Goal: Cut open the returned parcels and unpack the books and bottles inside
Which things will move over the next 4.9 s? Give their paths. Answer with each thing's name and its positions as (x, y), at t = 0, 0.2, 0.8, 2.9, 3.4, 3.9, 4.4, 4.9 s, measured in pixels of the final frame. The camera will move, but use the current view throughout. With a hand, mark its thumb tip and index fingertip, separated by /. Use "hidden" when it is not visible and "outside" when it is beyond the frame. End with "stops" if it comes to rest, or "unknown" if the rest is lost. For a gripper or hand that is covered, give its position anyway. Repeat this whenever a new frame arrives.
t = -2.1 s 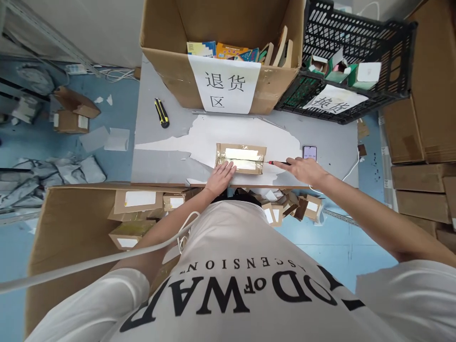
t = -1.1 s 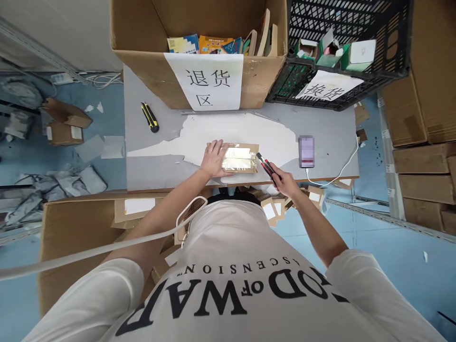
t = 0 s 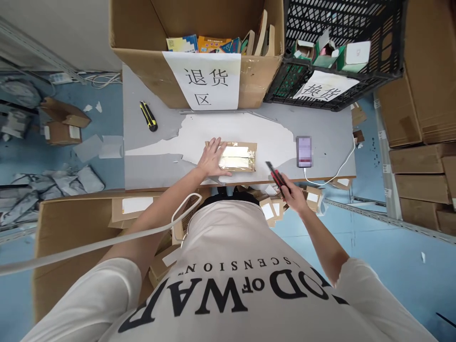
small brown cardboard parcel: (235, 157) (234, 156) (233, 153) (226, 150) stops
red and black utility knife: (277, 179) (274, 173) (264, 146) (258, 136) (261, 160) (259, 157) (257, 155) (256, 153)
left hand: (233, 176)/(227, 143) (216, 149)/(209, 133) (209, 163)/(208, 158) (206, 162)/(202, 160) (225, 170)/(217, 137) (227, 168)/(218, 138) unknown
right hand: (281, 187)/(280, 175) (274, 175)/(273, 173) (265, 145)/(265, 148) (258, 136)/(257, 137) (261, 164)/(263, 152) (264, 164)/(262, 151) (260, 163)/(260, 149) (260, 163)/(257, 149)

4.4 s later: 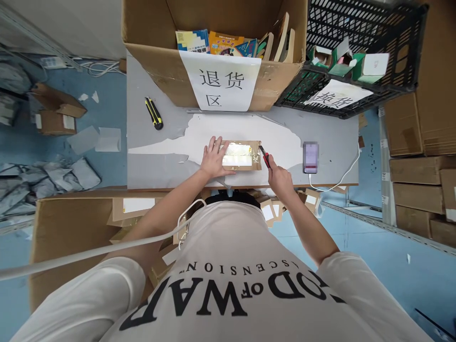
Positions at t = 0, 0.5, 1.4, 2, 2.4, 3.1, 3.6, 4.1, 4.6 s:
red and black utility knife: (267, 161) (266, 160) (287, 169) (275, 162) (277, 172) stops
right hand: (270, 170)/(270, 156) (271, 170)/(268, 156) (289, 178)/(296, 167) (271, 162)/(278, 149) (248, 151)/(239, 143) (238, 153)/(232, 140) (223, 143)/(218, 142) (216, 147)/(211, 141) (215, 147)/(216, 145)

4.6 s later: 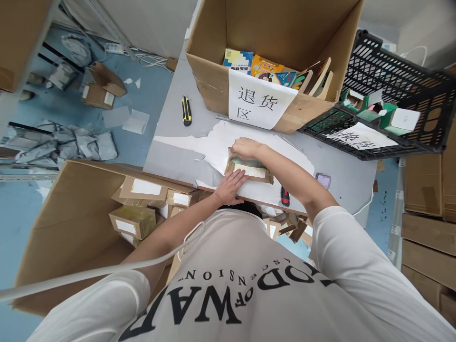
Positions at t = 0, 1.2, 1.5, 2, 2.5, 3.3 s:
left hand: (243, 203)/(247, 177) (244, 200)/(247, 175) (243, 199)/(247, 176) (234, 183)/(232, 156) (228, 176)/(231, 157) (245, 188)/(235, 179)
right hand: (234, 155)/(235, 154) (234, 154)/(234, 144) (269, 156)/(267, 156) (254, 172)/(251, 160) (258, 182)/(253, 181) (259, 174)/(259, 177)

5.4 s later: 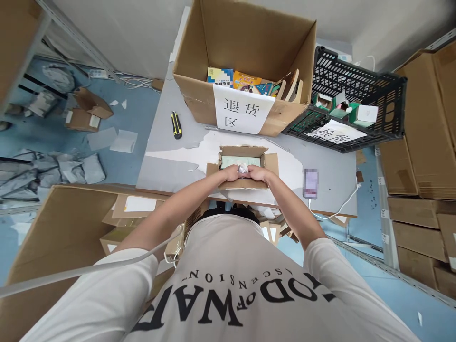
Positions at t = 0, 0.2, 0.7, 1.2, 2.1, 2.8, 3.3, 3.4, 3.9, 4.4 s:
small brown cardboard parcel: (242, 168) (242, 168) (242, 168) (242, 168) (241, 172) (240, 166) (246, 140) stops
crumpled white packing paper: (244, 171) (246, 160) (186, 158) (188, 164) (195, 166) stops
green and white product box: (240, 161) (240, 161) (240, 161) (240, 161) (244, 166) (253, 151) (260, 189) (256, 188) (247, 185) (247, 183)
left hand: (245, 175)/(240, 174) (245, 166)/(243, 166) (191, 163)/(192, 157) (182, 170)/(177, 163) (221, 188)/(226, 180) (223, 172)/(227, 174) (224, 151)/(233, 144) (221, 158)/(230, 142) (246, 195)/(242, 170) (247, 195)/(247, 171)
right hand: (237, 175)/(238, 177) (240, 166)/(237, 166) (192, 157)/(196, 159) (197, 157)/(193, 147) (226, 174)/(221, 166) (255, 160)/(255, 144) (260, 197)/(261, 185) (255, 196)/(256, 185) (248, 193)/(250, 180) (251, 190)/(247, 179)

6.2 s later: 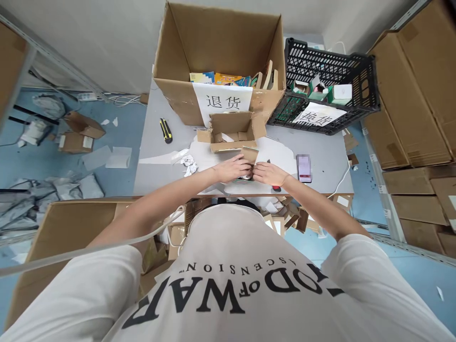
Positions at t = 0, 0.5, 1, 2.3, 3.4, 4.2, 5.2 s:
green and white product box: (247, 167) (243, 168) (240, 168) hidden (235, 160) stops
pale blue bottle: hidden (243, 170) (238, 170) (253, 147) (257, 143) (253, 146) (254, 153)
left hand: (237, 176)/(249, 176) (240, 185)/(234, 171) (241, 181)/(235, 169) (227, 172)/(244, 172) (244, 182)/(239, 169) (250, 182)/(235, 167) (252, 190)/(236, 174)
right hand: (255, 176)/(254, 178) (249, 178)/(248, 176) (238, 174)/(243, 165) (274, 117)/(263, 100) (272, 114)/(267, 102) (270, 122)/(270, 104) (270, 134)/(268, 118)

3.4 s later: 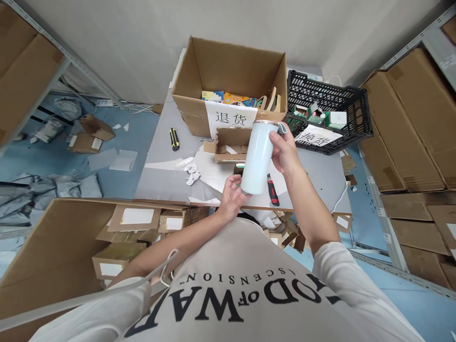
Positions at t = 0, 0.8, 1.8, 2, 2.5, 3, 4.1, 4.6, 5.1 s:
pale blue bottle: (259, 158) (255, 159) (256, 166) (256, 165) (257, 162) (253, 166) (239, 180) stops
left hand: (245, 192)/(241, 179) (250, 192)/(237, 178) (252, 200)/(237, 185) (250, 201)/(234, 182) (241, 193)/(233, 166) (243, 189)/(238, 171) (242, 190)/(239, 172) (239, 188)/(235, 171) (239, 187)/(241, 175)
right hand: (273, 134)/(269, 123) (271, 141)/(272, 125) (271, 151)/(270, 136) (270, 150)/(272, 134) (271, 162)/(279, 147) (261, 179)/(266, 163) (241, 187)/(240, 181) (245, 178)/(240, 168) (247, 177)/(250, 170)

